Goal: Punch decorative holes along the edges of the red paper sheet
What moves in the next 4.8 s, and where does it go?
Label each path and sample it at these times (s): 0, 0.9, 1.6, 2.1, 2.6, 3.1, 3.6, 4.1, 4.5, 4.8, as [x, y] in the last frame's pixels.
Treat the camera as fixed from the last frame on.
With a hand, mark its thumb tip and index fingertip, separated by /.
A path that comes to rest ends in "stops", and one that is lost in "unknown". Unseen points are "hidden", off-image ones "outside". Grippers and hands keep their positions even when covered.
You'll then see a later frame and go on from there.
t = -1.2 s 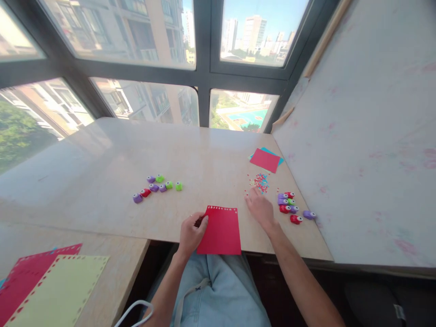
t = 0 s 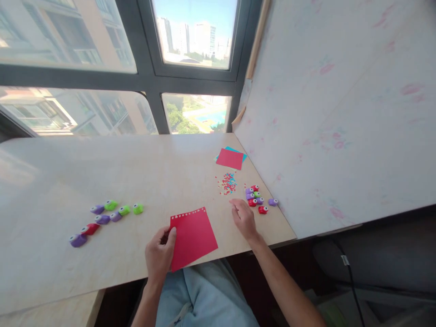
red paper sheet with punched edge: [193, 237] [198, 232] [198, 232] [198, 231] stops
red craft punch: [252, 203] [252, 204] [230, 207] [216, 204] [214, 205] [215, 204] [214, 205] [212, 207] [210, 209] [209, 211]
left hand: [175, 228]/[175, 230] [181, 223]/[181, 222] stops
right hand: [235, 207]/[228, 202] [248, 205]/[252, 202] [230, 209]/[228, 202] [217, 207]/[213, 202] [215, 207]/[212, 203] [216, 207]/[212, 203] [215, 208]/[212, 203] [213, 210]/[210, 205] stops

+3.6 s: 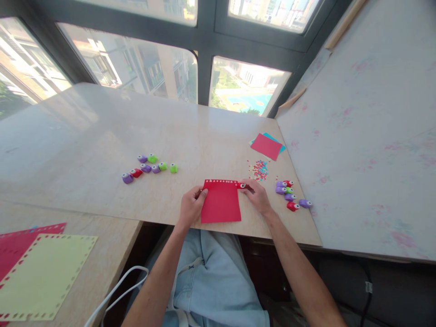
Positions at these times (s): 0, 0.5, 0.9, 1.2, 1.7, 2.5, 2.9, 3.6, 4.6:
right hand: [242, 188]/[239, 183] [240, 190]/[237, 184] [239, 190]/[235, 185] [239, 192]/[236, 186] [240, 194]/[237, 188] [240, 192]/[237, 187] [240, 191]/[237, 186] [240, 192]/[237, 186] [246, 181]/[250, 192]

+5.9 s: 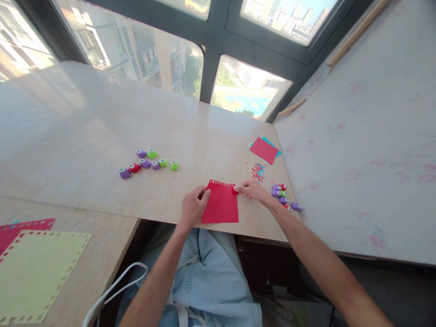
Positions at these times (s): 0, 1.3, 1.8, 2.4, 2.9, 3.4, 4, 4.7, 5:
red paper sheet with punched edge: [221, 203] [220, 204] [219, 204] [219, 204] [217, 209] [205, 212] [207, 198] [213, 205] [218, 206]
red craft punch: [235, 190] [239, 188] [250, 187] [250, 185] [243, 180] [182, 162] stops
left hand: [209, 191]/[210, 192] [206, 192]/[208, 194] [204, 192]/[206, 194] [205, 192]/[206, 193] [203, 195]/[205, 197] [189, 193]/[189, 195] [189, 189]/[187, 189] [200, 193]/[201, 191] [207, 195]/[206, 197]
right hand: [235, 188]/[244, 194] [235, 189]/[238, 187] [249, 185]/[244, 184] [241, 185]/[243, 187] [238, 179]/[239, 178] [206, 175]/[204, 168] [223, 184]/[218, 186] [229, 197]/[229, 203] [234, 199]/[229, 201]

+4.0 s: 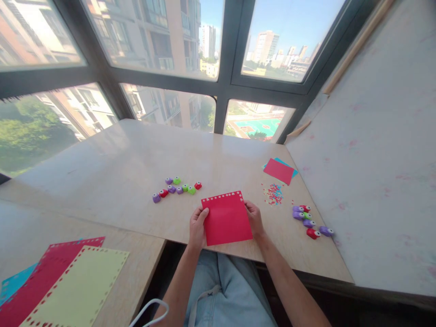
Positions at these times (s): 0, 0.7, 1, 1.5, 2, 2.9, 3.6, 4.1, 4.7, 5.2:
red paper sheet with punched edge: [226, 219] [232, 226] [237, 228] [237, 229] [238, 230] [239, 231] [240, 230] [240, 227] stops
purple craft punch: [297, 215] [297, 215] [297, 215] [297, 215] [297, 215] [286, 218] [258, 210] stops
left hand: [209, 210]/[208, 210] [219, 214]/[220, 212] [226, 216]/[225, 219] [228, 217]/[225, 218] [228, 218]/[225, 218] [227, 219]/[227, 219] [227, 217]/[227, 219] [228, 213]/[227, 217] stops
right hand: [240, 204]/[236, 207] [247, 218]/[248, 225] [253, 220]/[248, 222] [294, 228]/[293, 221] [295, 219]/[303, 210] [283, 213]/[283, 213] [257, 214]/[256, 203] [257, 211]/[254, 205] stops

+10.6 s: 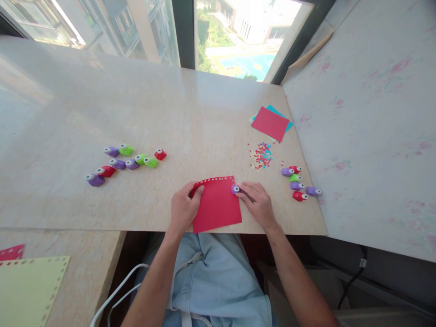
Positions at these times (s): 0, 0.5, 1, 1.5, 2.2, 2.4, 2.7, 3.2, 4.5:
left hand: [202, 187]/[203, 188] [202, 187]/[203, 189] [202, 187]/[203, 190] [202, 188]/[202, 193] [202, 189]/[203, 193] [203, 189]/[203, 192] [202, 188]/[203, 192] [202, 188]/[203, 192] [194, 194]/[196, 198]
right hand: [239, 193]/[235, 185] [239, 193]/[235, 185] [238, 193]/[235, 185] [238, 194]/[234, 186] [247, 187]/[246, 185] [242, 186]/[248, 196] [235, 188]/[244, 195] [234, 189]/[247, 195] [238, 187]/[245, 175]

